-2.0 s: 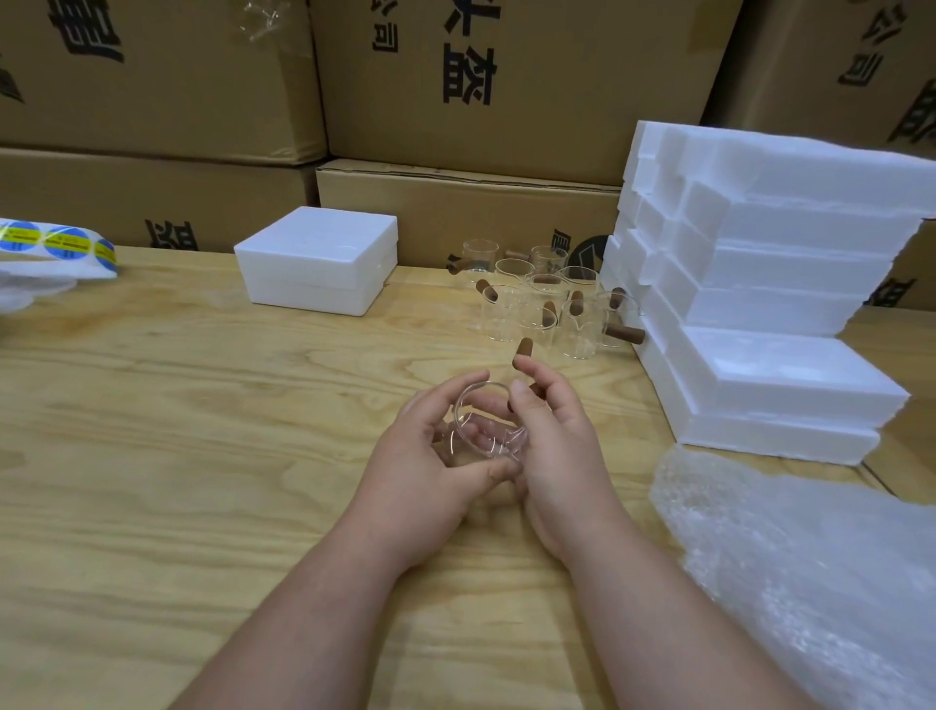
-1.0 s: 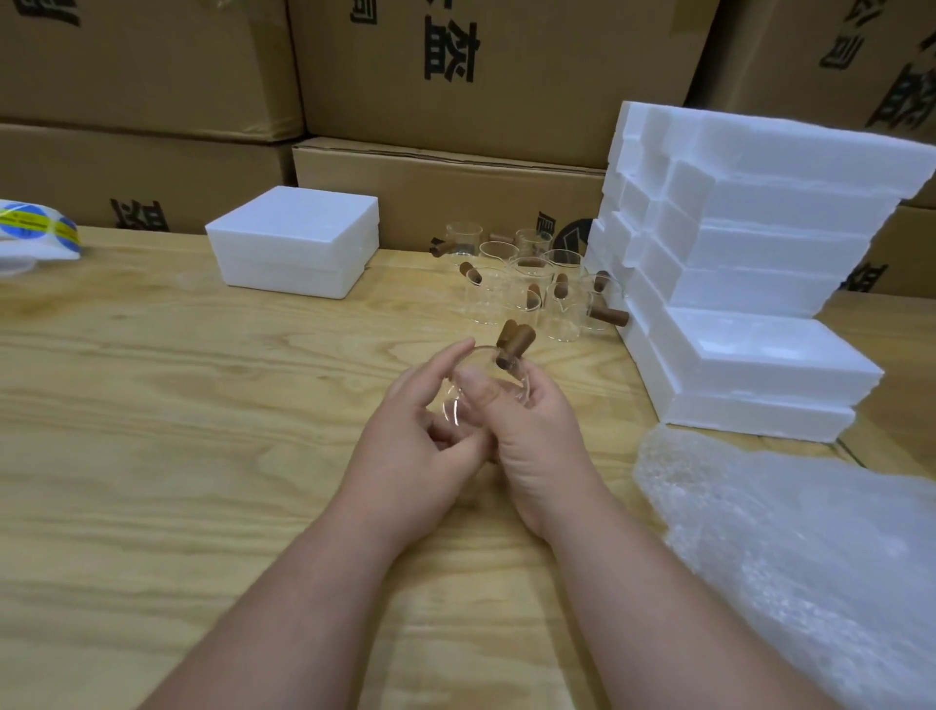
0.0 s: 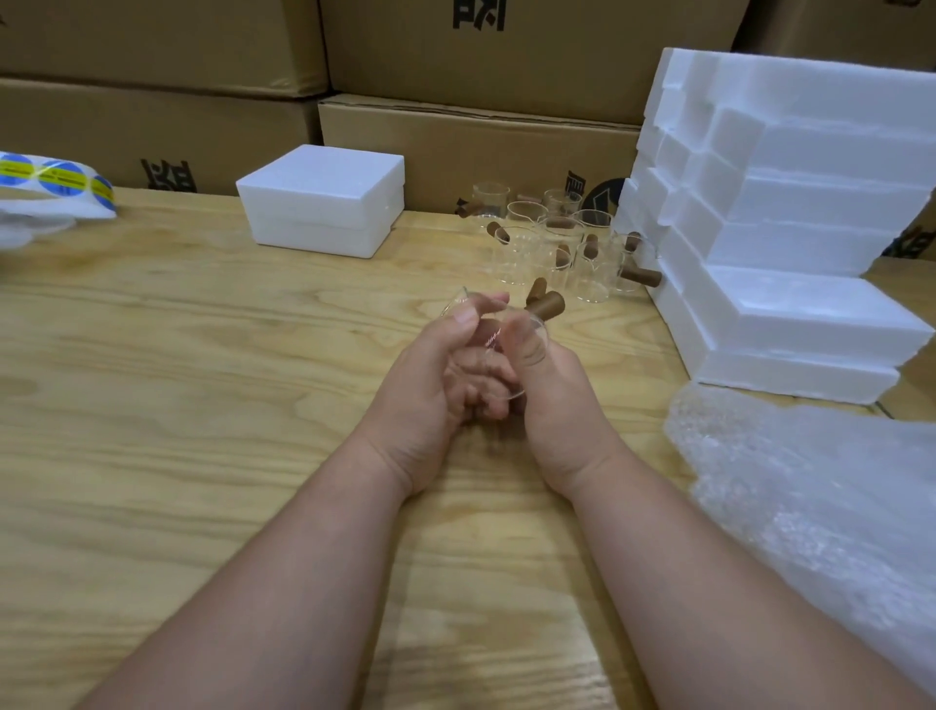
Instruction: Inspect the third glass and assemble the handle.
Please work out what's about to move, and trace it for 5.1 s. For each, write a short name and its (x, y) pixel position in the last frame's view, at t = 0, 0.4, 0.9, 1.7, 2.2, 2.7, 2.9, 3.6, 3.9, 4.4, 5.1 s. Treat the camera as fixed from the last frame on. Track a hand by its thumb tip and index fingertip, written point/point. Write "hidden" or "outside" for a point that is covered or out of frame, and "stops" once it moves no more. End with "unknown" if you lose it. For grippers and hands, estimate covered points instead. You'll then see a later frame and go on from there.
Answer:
clear glass cup with wooden handle: (494, 345) (460, 333) (485, 325) (491, 330) (502, 349) (530, 378) (531, 367) (502, 345) (500, 359) (474, 340) (500, 335)
left hand: (475, 317)/(517, 312) (419, 295)/(479, 326) (430, 282)/(495, 326) (492, 318)/(495, 339) (502, 349)/(530, 360) (481, 379)/(482, 373) (535, 393)/(485, 325) (532, 383)/(494, 300) (496, 356)/(440, 297) (412, 309)/(440, 305) (462, 333)/(464, 324)
right hand: (515, 310)/(458, 338) (498, 323)/(459, 365) (446, 360)/(455, 345) (508, 327)/(513, 300) (519, 332)/(517, 319) (541, 384)/(544, 341) (547, 357)/(533, 340) (516, 342)/(534, 308) (534, 340)/(537, 297) (571, 332)/(543, 293) (526, 329)/(506, 338)

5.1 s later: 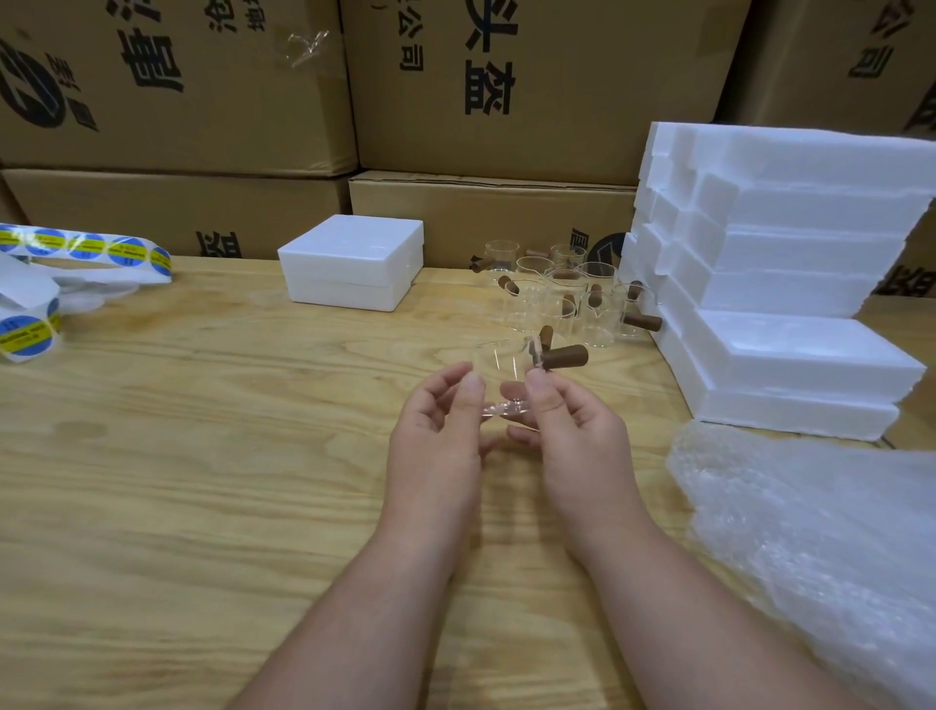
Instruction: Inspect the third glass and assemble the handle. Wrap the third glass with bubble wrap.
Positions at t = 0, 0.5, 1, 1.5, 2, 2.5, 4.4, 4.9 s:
clear glass cup with wooden handle: (506, 378) (480, 370) (511, 369) (498, 371) (485, 369) (495, 370) hidden hidden
left hand: (473, 377)/(474, 369) (494, 379)/(467, 364) (475, 367)/(474, 372) (464, 381)/(468, 378) (495, 383)/(454, 369) (449, 367)/(480, 370) outside (796, 357)/(803, 388)
right hand: (528, 371)/(512, 380) (532, 390)/(515, 369) (558, 372)/(526, 361) (521, 383)/(534, 367) (506, 387)/(511, 372) (525, 380)/(492, 376) unknown

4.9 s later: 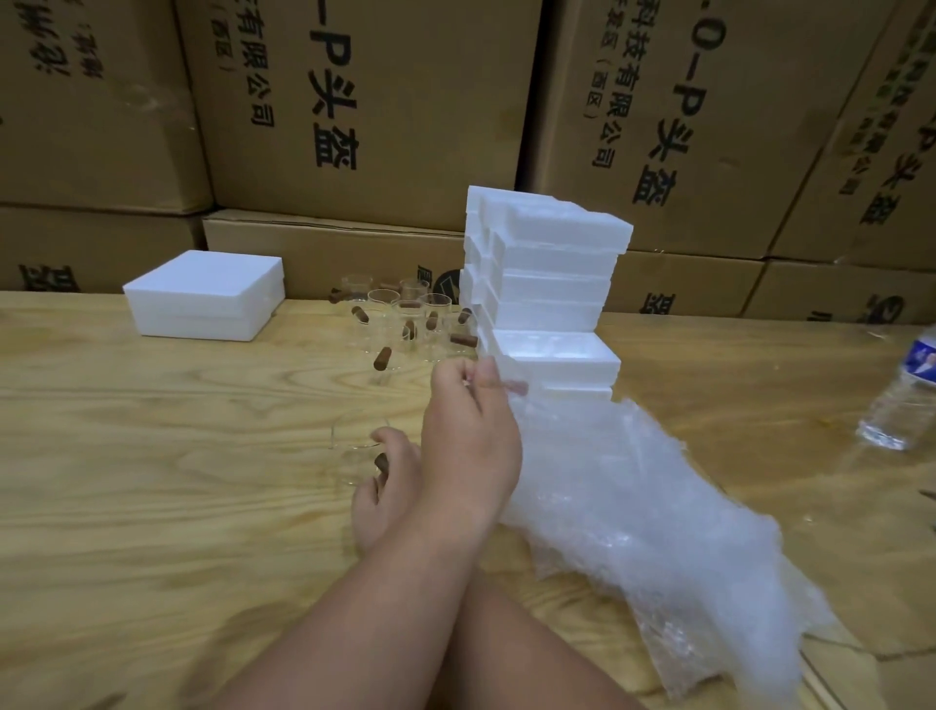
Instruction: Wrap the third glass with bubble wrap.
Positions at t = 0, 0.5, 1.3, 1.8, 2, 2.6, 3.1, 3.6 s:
clear glass cup with wooden handle: hidden (379, 442) (377, 440) (384, 427) (385, 416) (333, 391) (328, 425) hidden
bubble wrap pouch: (600, 468) (425, 341) (303, 404) (307, 457) (316, 450) (322, 436) (314, 429) (313, 401)
left hand: (479, 357)/(496, 376) (316, 328)/(336, 358) (298, 480)/(314, 477) (286, 471)/(255, 408) (284, 446)/(290, 438) (321, 417)/(337, 427) (271, 398)/(290, 401) (369, 425)/(383, 414)

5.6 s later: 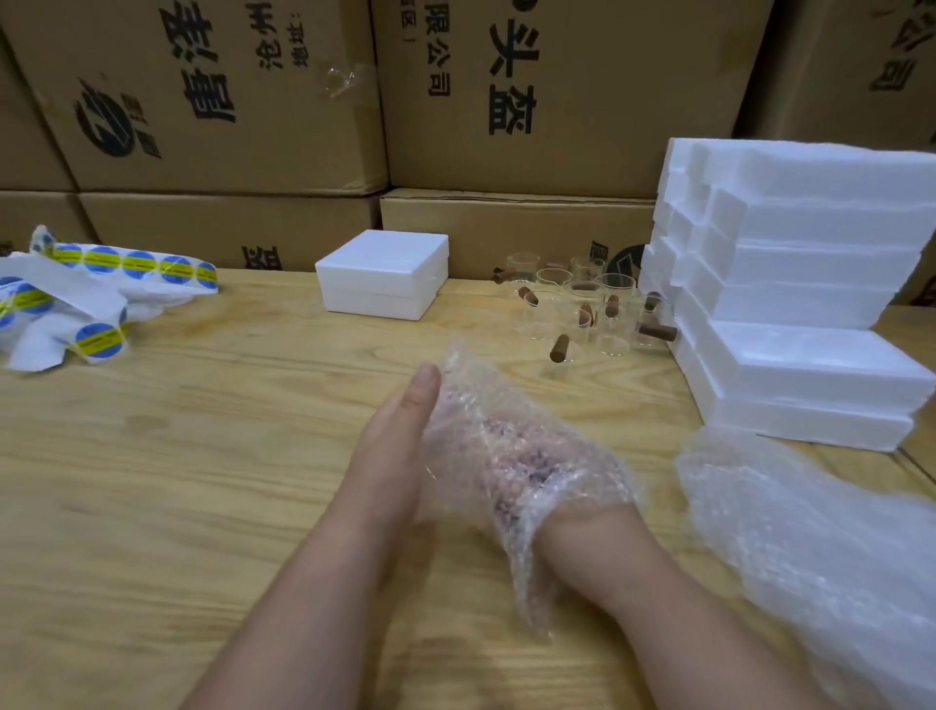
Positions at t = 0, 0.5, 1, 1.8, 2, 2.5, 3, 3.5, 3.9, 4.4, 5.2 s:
clear glass cup with wooden handle: (465, 432) (524, 404) (460, 422) (462, 437) (425, 393) (526, 416) (559, 457) (524, 440) (506, 434) (580, 436) (533, 444)
bubble wrap pouch: (515, 461) (570, 432) (489, 414) (531, 439) (457, 331) (568, 351) (578, 366) (497, 379) (502, 415) (605, 429) (543, 414)
left hand: (442, 364)/(466, 378) (518, 399)/(521, 379) (446, 374)/(482, 383) (477, 386)/(481, 387) (399, 360)/(442, 353) (521, 408)/(538, 405) (516, 405)/(553, 454) (507, 434)/(542, 439) (539, 438)/(536, 436) (576, 455)/(593, 470) (526, 439)/(528, 414)

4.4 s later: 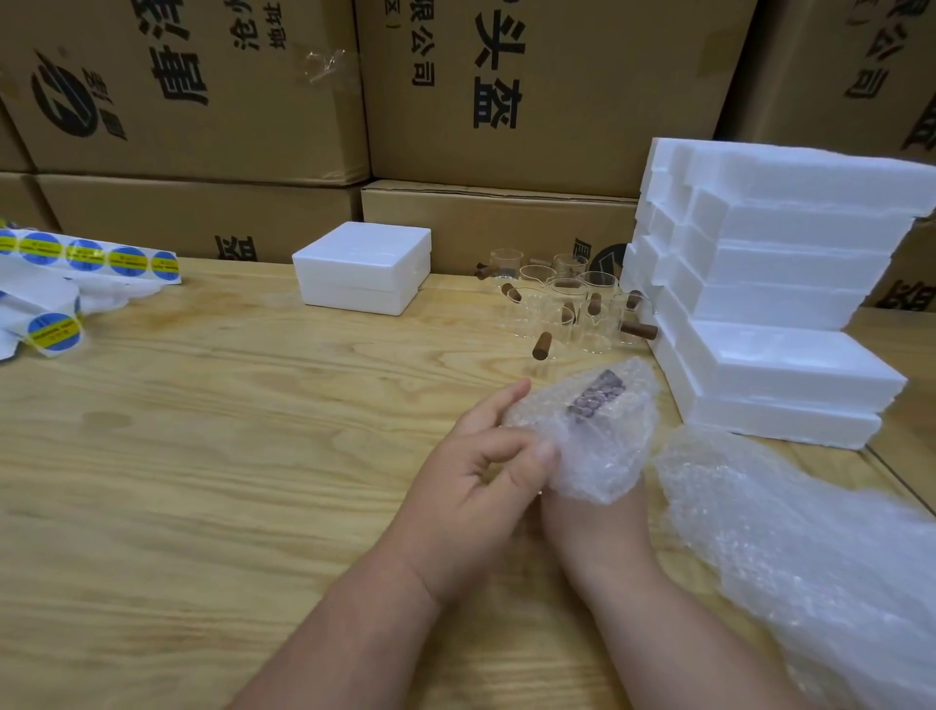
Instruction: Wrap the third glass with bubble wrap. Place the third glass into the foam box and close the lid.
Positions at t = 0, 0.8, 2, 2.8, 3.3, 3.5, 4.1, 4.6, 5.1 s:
clear glass cup with wooden handle: (563, 436) (516, 443) (516, 437) (542, 439) (451, 388) (443, 381) (405, 358) (393, 350) (466, 435)
bubble wrap pouch: (588, 429) (527, 412) (523, 411) (566, 426) (453, 379) (445, 372) (408, 345) (401, 329) (466, 430)
white foam box base: (793, 366) (793, 366) (793, 366) (793, 366) (793, 366) (793, 366) (628, 297) (478, 476) (498, 468)
left hand: (559, 456)/(576, 470) (509, 439)/(511, 413) (503, 412)/(512, 396) (524, 452)/(523, 404) (502, 402)/(455, 371) (487, 391)/(443, 364) (438, 367)/(376, 357) (406, 363)/(396, 353) (423, 418)/(460, 372)
right hand: (537, 439)/(534, 454) (519, 445)/(515, 421) (527, 415)/(527, 394) (534, 450)/(523, 440) (506, 344)/(519, 371) (685, 328)/(700, 294) (600, 321)/(585, 299) (420, 418)/(435, 374) (450, 443)/(450, 376)

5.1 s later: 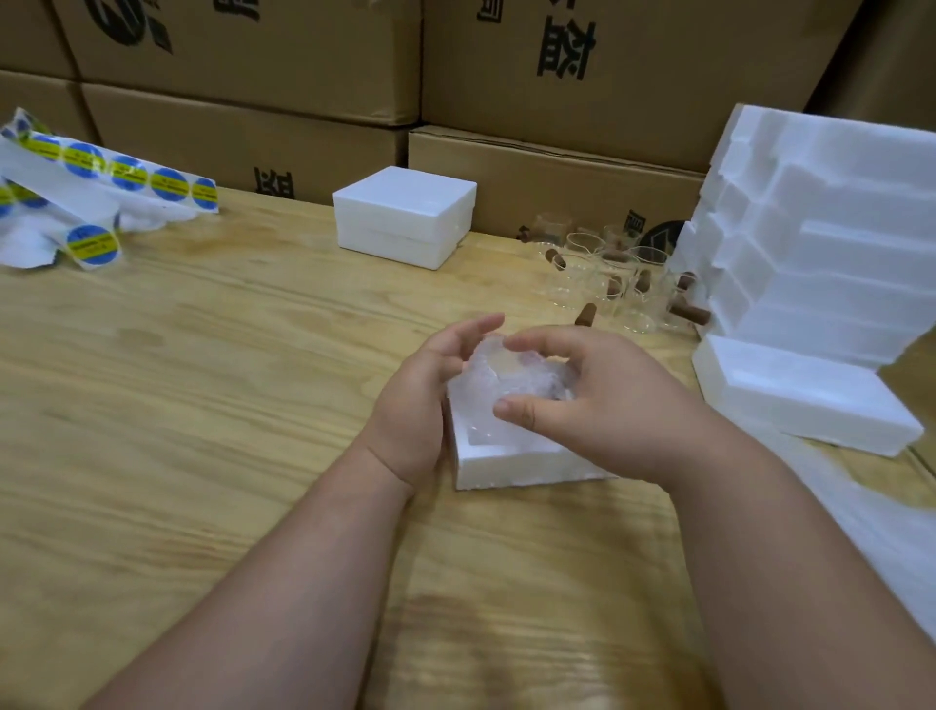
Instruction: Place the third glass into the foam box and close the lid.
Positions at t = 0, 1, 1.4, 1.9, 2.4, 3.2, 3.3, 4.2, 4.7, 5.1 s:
clear glass cup with wooden handle: (505, 395) (502, 405) (501, 409) (525, 409) (532, 407) (532, 407) (532, 407) (532, 407) hidden hidden
bubble wrap pouch: (505, 391) (500, 404) (498, 409) (525, 409) (539, 409) (539, 409) (539, 409) (539, 409) hidden hidden
white foam box base: (541, 432) (567, 441) (566, 441) (570, 443) (571, 440) (568, 440) (567, 442) (574, 453) (574, 453) (578, 464)
white foam box lid: (804, 395) (804, 395) (804, 395) (804, 395) (804, 395) (772, 321) (785, 265) (555, 308) (575, 383) (576, 392)
left hand: (463, 372)/(504, 329) (468, 388)/(489, 336) (463, 388)/(494, 340) (470, 387)/(513, 360) (469, 391)/(516, 364) (475, 390)/(517, 359) (476, 390)/(518, 359) (438, 321)/(482, 317) (459, 329)/(487, 323) (474, 333)/(498, 319)
right hand: (491, 400)/(496, 332) (475, 364)/(486, 329) (470, 387)/(464, 354) (520, 427)/(527, 358) (791, 112)/(757, 103) (717, 298)/(751, 315) (719, 201)/(747, 229) (686, 308)/(633, 273) (652, 333)/(653, 348) (662, 365)/(651, 370)

